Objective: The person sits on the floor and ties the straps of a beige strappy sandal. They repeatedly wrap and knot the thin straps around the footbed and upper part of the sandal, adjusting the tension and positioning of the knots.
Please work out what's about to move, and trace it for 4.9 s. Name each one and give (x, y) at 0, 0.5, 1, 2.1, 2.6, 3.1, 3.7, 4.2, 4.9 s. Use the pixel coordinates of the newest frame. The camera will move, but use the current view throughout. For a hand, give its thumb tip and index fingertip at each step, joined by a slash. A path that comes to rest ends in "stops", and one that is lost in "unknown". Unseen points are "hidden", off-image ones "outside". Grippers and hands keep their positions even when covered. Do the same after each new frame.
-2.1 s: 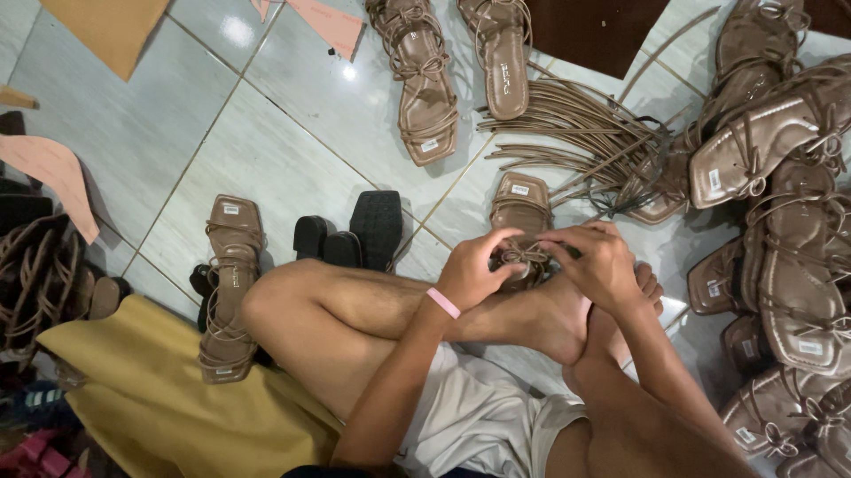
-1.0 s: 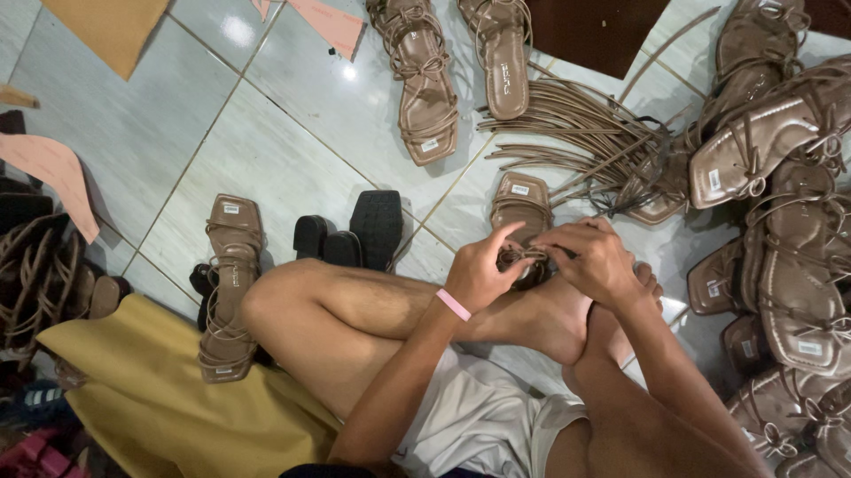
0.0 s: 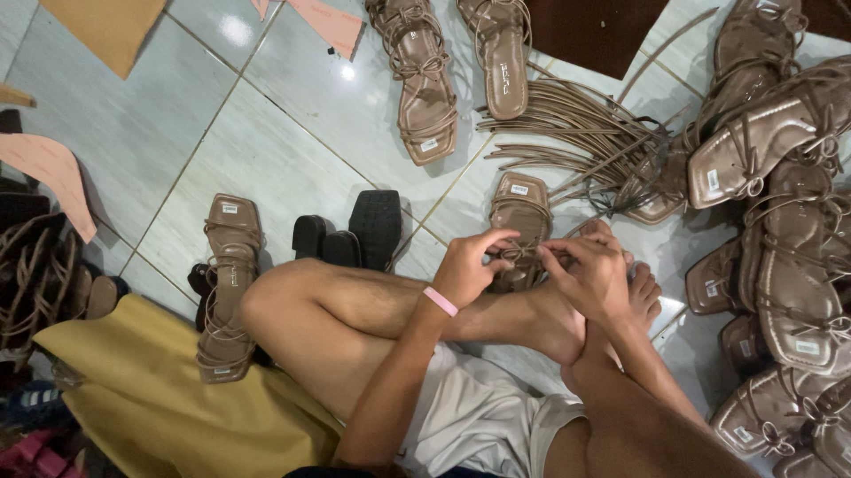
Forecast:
left hand: (508, 265)/(517, 232) (510, 273)/(514, 227) (512, 264)/(517, 232) (521, 247)/(534, 233) (508, 223)/(522, 229) (522, 249)/(524, 245) (508, 266)/(523, 232) stops
right hand: (542, 254)/(546, 245) (553, 248)/(554, 234) (546, 253)/(550, 244) (545, 252)/(549, 242) (554, 246)/(553, 235) (542, 255)/(547, 247) (551, 265)/(548, 253) (564, 272)/(547, 262) (557, 265)/(549, 251)

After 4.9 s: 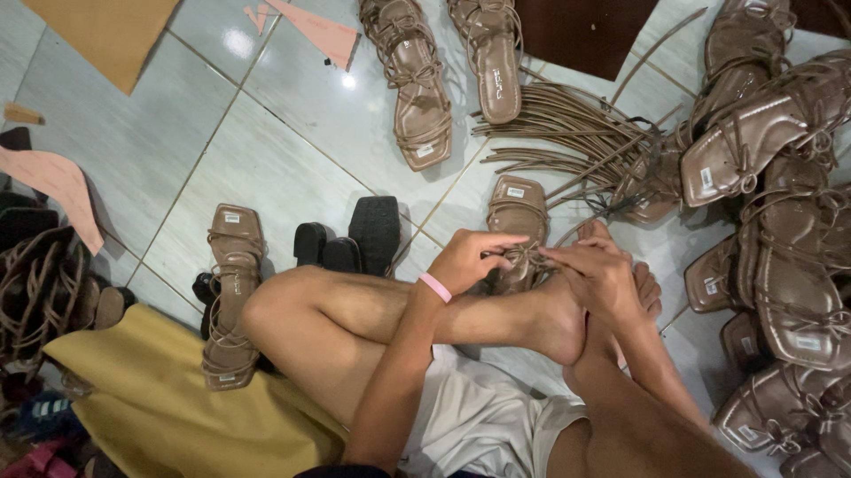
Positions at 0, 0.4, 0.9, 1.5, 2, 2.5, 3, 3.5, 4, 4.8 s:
left hand: (506, 266)/(524, 236) (511, 260)/(527, 232) (505, 264)/(517, 252) (509, 264)/(508, 255) (516, 274)/(515, 260) (534, 288)/(526, 264) (536, 287)/(524, 255) (511, 267)/(507, 244) (511, 258)/(516, 224) (502, 275)/(488, 223)
right hand: (555, 265)/(546, 251) (557, 266)/(544, 249) (546, 269)/(540, 250) (557, 264)/(544, 252) (539, 270)/(532, 260) stops

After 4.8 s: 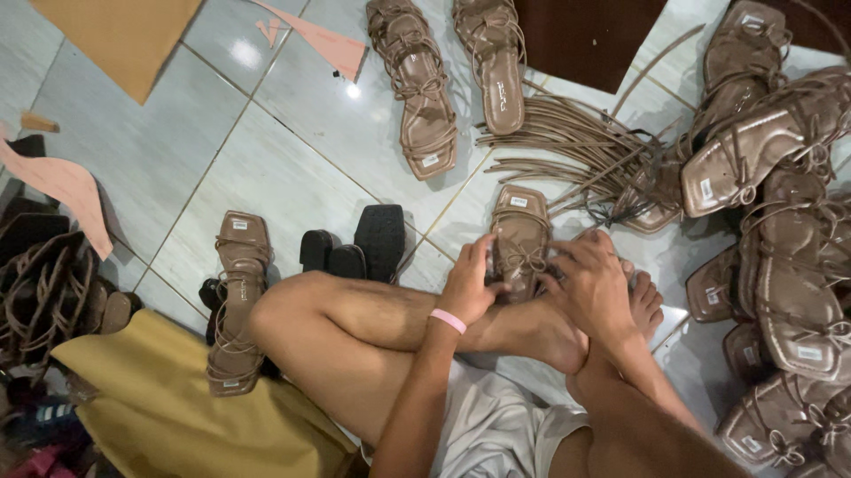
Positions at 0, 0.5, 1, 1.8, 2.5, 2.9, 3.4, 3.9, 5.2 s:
beige strappy sandal: (520, 252) (495, 215) (491, 197) (502, 248) (512, 251) stops
thin beige strap: hidden hidden (553, 175) (552, 166) (574, 168) (548, 185) (531, 183) (523, 192) (505, 192)
left hand: (506, 287)/(491, 235) (492, 235)/(476, 204) (482, 206)/(469, 178) (478, 281)/(462, 229) (489, 241)/(485, 222) (488, 233)/(480, 212) (492, 233)/(488, 212) (479, 236)/(490, 211) (507, 224)/(506, 214)
right hand: (544, 277)/(551, 259) (537, 245)/(550, 198) (560, 189)/(560, 159) (559, 168)/(556, 158) (607, 142)/(615, 127) (591, 150)/(597, 138) (538, 185)/(535, 170) (543, 167)/(556, 153) (513, 193)/(516, 177)

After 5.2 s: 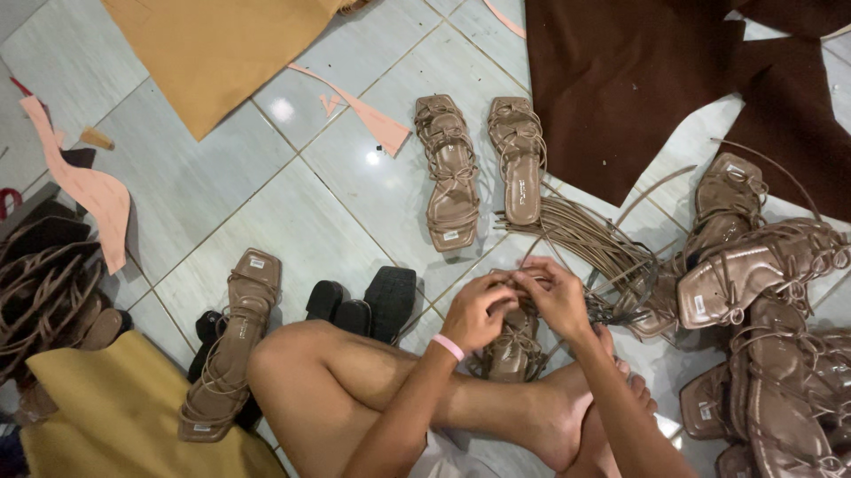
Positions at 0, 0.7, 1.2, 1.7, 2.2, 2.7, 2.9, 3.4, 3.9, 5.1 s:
thin beige strap: (513, 275) (524, 306) (541, 307) (540, 321) (510, 307) (511, 305) (512, 303) (517, 298) stops
right hand: (519, 277)/(522, 264) (565, 341)/(537, 312) (595, 344)/(575, 338) (584, 383)/(579, 386) (494, 338)/(481, 322) (500, 333)/(486, 313) (499, 329)/(492, 314) (524, 310)/(529, 290) (524, 303)/(525, 296) (538, 315)/(528, 284)

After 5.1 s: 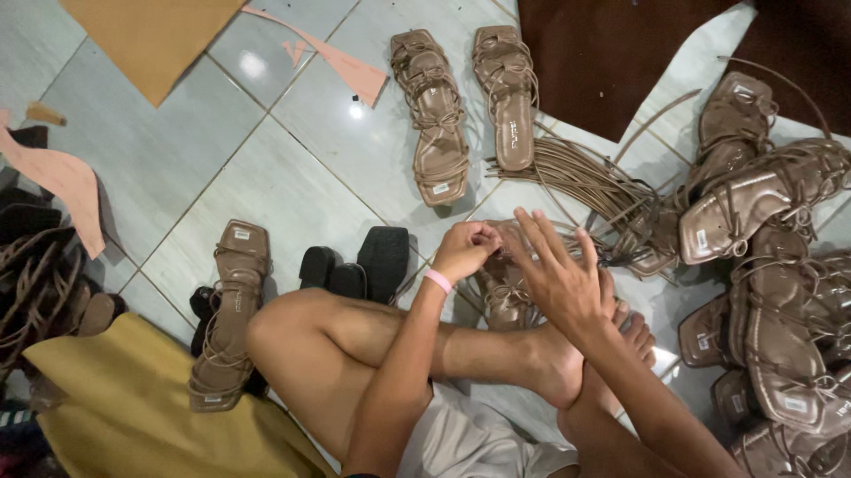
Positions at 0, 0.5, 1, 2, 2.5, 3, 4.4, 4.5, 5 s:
left hand: (498, 242)/(498, 244) (495, 236)/(493, 236) (502, 245)/(497, 236) (508, 252)/(504, 229) (502, 232)/(487, 237) stops
right hand: (526, 266)/(514, 235) (524, 263)/(520, 254) (527, 268)/(522, 263) (530, 275)/(520, 259) (527, 272)/(519, 263) (514, 266)/(516, 246) (491, 246)/(500, 235) stops

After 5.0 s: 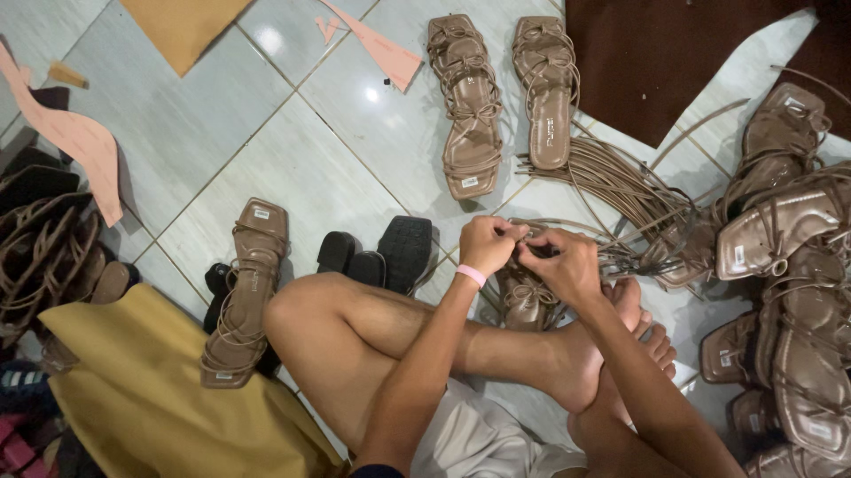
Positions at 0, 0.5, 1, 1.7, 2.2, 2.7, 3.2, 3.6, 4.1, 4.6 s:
thin beige strap: (528, 235) (559, 269) (566, 255) (547, 256) (540, 256) (540, 253) (540, 254) (542, 249) (537, 248) (529, 248)
left hand: (525, 228)/(515, 235) (524, 258)/(526, 238) (522, 258)/(534, 242) (524, 259)/(531, 245) (524, 258)/(531, 243) (525, 258)/(529, 246) (528, 258)/(526, 241) (532, 258)/(530, 244) (533, 259)/(532, 244) (504, 255)/(518, 238)
right hand: (521, 249)/(535, 241) (593, 280)/(603, 283) (599, 245)/(592, 235) (566, 267)/(564, 259) (558, 278)/(549, 256) (558, 262)/(551, 247) (554, 261)/(560, 243) (559, 256)/(556, 247) (550, 256)/(547, 244) (532, 263)/(536, 241)

